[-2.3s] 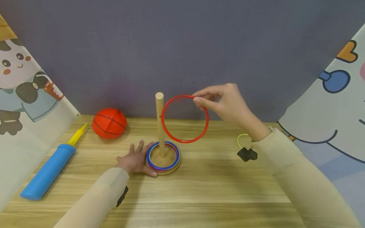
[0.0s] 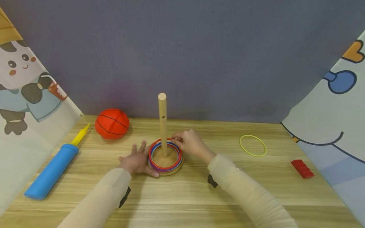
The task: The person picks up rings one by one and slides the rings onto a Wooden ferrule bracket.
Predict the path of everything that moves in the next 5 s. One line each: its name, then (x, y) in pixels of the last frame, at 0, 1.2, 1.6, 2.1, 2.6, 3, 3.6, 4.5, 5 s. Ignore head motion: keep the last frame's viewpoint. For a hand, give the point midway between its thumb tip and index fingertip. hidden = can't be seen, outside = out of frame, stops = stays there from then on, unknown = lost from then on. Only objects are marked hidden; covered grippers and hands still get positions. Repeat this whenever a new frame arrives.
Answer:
yellow plastic ring: (253, 146) (253, 146) (253, 146) (253, 146) (253, 146) (254, 146) (250, 150) (237, 152) (220, 149)
right hand: (172, 142) (191, 138) (220, 138) (250, 137) (261, 141) (262, 142) (261, 147) (247, 142) (228, 136)

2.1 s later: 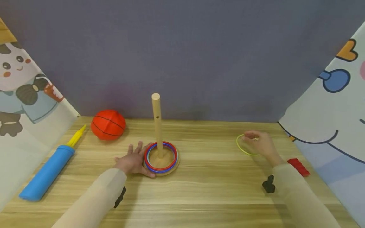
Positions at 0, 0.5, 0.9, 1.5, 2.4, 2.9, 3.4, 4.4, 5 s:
yellow plastic ring: (250, 144) (250, 144) (250, 145) (246, 149) (233, 152) (215, 149) (195, 126) (162, 113) (159, 144)
right hand: (246, 136) (258, 141) (258, 141) (257, 147) (243, 141) (224, 135) (205, 109) (174, 98) (168, 130)

